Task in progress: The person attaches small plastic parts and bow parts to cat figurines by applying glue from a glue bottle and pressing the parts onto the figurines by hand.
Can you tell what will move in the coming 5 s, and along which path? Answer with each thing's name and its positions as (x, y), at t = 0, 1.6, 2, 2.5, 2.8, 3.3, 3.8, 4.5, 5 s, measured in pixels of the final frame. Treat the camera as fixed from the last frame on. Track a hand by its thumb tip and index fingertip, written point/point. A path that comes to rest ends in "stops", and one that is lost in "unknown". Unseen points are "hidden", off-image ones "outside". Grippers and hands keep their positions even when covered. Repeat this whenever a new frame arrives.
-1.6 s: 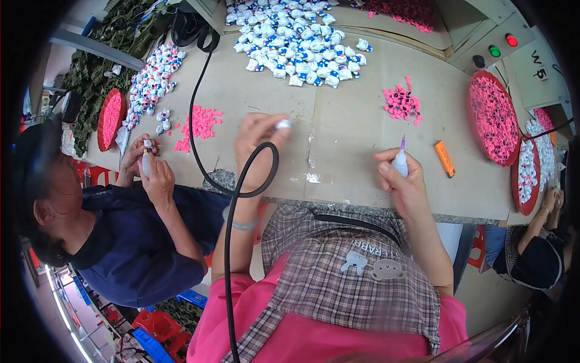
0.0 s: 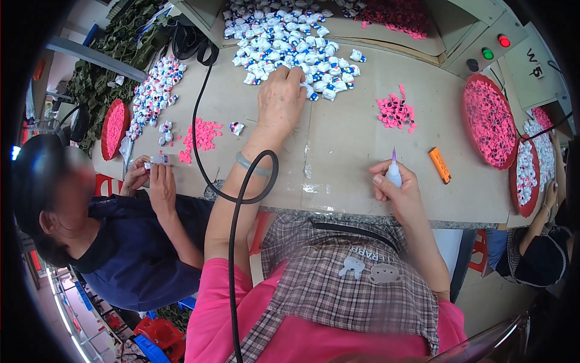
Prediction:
clear glue bottle with purple nozzle: (393, 174) (409, 194) (406, 194) (404, 194) (407, 194) (408, 195) (406, 196) (437, 165) (427, 133)
white and blue cat figurine: hidden (358, 184) (357, 182) (359, 184) (358, 184) (356, 182) (354, 181) (354, 179) (346, 176)
left hand: (302, 88)/(299, 79) (357, 188)/(362, 172) stops
right hand: (375, 177)/(372, 172) (402, 195)/(417, 172) (398, 194)/(413, 172) (394, 195)/(409, 172) (398, 196)/(414, 173) (399, 195)/(416, 173) (398, 197)/(414, 176) (436, 167)/(442, 152) (418, 136)/(424, 128)

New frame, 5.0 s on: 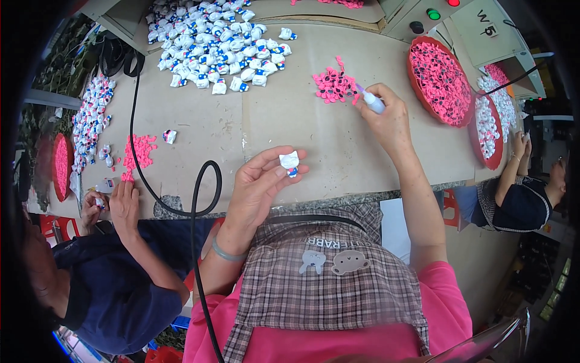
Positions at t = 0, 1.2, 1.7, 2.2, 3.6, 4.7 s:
clear glue bottle with purple nozzle: (372, 102) (345, 150) (343, 151) (342, 149) (347, 161) (343, 172)
white and blue cat figurine: (289, 163) (317, 184) (315, 174) (308, 180) (310, 166) (310, 171)
tiny pink plastic sunglasses: hidden (318, 162) (318, 153) (327, 160) (314, 171) (315, 176)
left hand: (284, 167)/(292, 147) (312, 185)/(322, 170) (306, 176)/(319, 160) (304, 182)/(317, 167) (307, 174)/(310, 152) (309, 177)/(314, 160)
right hand: (362, 106)/(368, 97) (323, 163)/(321, 158) (321, 157)/(318, 146) (329, 156)/(328, 155) (323, 169)/(323, 171) (318, 172)/(322, 158)

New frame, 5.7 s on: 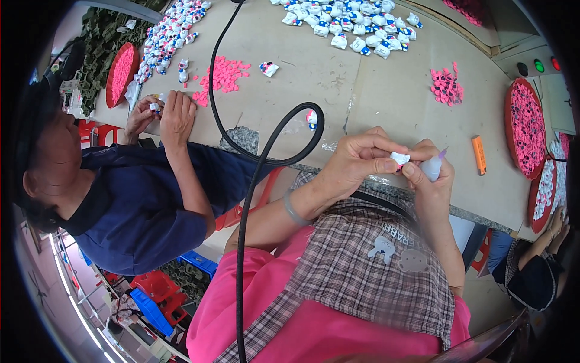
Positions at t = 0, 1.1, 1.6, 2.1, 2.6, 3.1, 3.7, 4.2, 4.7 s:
clear glue bottle with purple nozzle: (432, 167) (420, 162) (414, 166) (411, 168) (410, 170) (410, 173) (409, 179) (408, 178) (409, 174)
white and blue cat figurine: (400, 160) (273, 101) stops
white and blue cat figurine with pink sunglasses: (312, 120) (334, 121) (383, 153) (385, 157) (385, 160) (384, 165) (384, 170) (383, 170) (383, 166)
left hand: (395, 166)/(404, 151) (328, 129)/(339, 113) (381, 162)/(385, 144) (384, 165)/(393, 148) (384, 167)/(393, 153) (384, 171)/(387, 158) (389, 176)/(392, 163) (387, 174)/(391, 162) (386, 172)/(391, 159)
right hand: (403, 165)/(407, 154) (397, 162)/(396, 151) (387, 165)/(391, 145) (391, 165)/(395, 150) (391, 165)/(396, 156) (391, 170)/(393, 159) (390, 174)/(394, 168) (390, 174)/(393, 166) (390, 170)/(393, 164)

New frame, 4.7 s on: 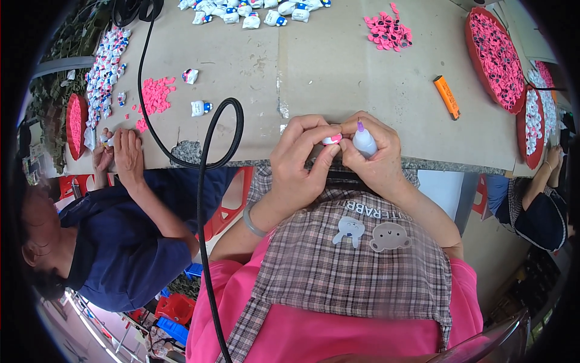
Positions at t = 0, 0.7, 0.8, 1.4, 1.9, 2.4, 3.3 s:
clear glue bottle with purple nozzle: (364, 140) (375, 145) (375, 144) (377, 149) (376, 155) (375, 163) (376, 165)
left hand: (335, 146)/(335, 130) (316, 137)/(332, 114) (318, 136)/(333, 114) (337, 144)/(334, 122) (336, 147)/(336, 118) (343, 150)/(347, 126) (346, 153)/(346, 131)
right hand: (341, 142)/(343, 134) (347, 143)/(341, 128) (347, 142)/(341, 127) (345, 141)/(356, 122) (347, 148)/(355, 131) (350, 145)/(356, 135) (352, 151)/(359, 143)

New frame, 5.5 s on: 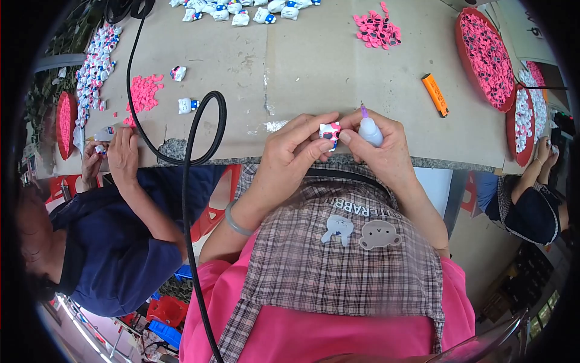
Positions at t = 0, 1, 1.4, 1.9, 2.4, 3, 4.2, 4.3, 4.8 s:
clear glue bottle with purple nozzle: (370, 130) (373, 148) (370, 155) (370, 158) (370, 162) (368, 169) (372, 159) (371, 158) (371, 167)
right hand: (342, 136)/(341, 130) (342, 142)/(348, 127) (341, 141)/(348, 129) (341, 141)/(349, 127) (341, 144)/(349, 135) (343, 148)/(358, 144) (342, 144)/(356, 132) (343, 146)/(355, 132) (341, 146)/(355, 138)

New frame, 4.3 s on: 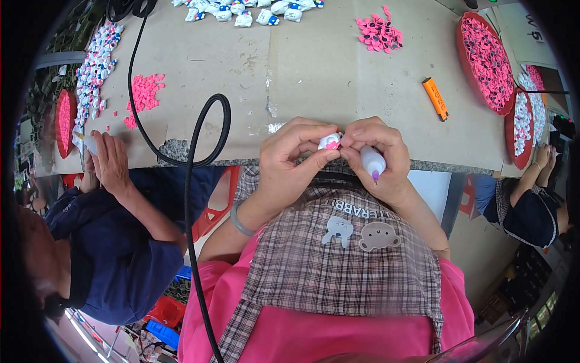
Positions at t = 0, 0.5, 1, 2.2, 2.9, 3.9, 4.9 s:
clear glue bottle with purple nozzle: (372, 162) (372, 170) (381, 149) (365, 136) (367, 126) (387, 130) (392, 135)
white and blue cat figurine with pink sunglasses: (330, 142) (332, 144) (331, 140) (328, 126) (328, 120) stops
left hand: (336, 152)/(334, 127) (336, 155)/(337, 130) (333, 151)/(335, 126) (326, 135)/(332, 112) (326, 130)/(329, 106) (321, 129)/(319, 105) (324, 130)/(322, 106)
right hand: (344, 149)/(357, 135) (342, 149)/(357, 142) (362, 157)/(380, 127) (333, 138)/(342, 124) (334, 129)/(341, 115) (372, 140)/(384, 115) (385, 143)/(405, 106)

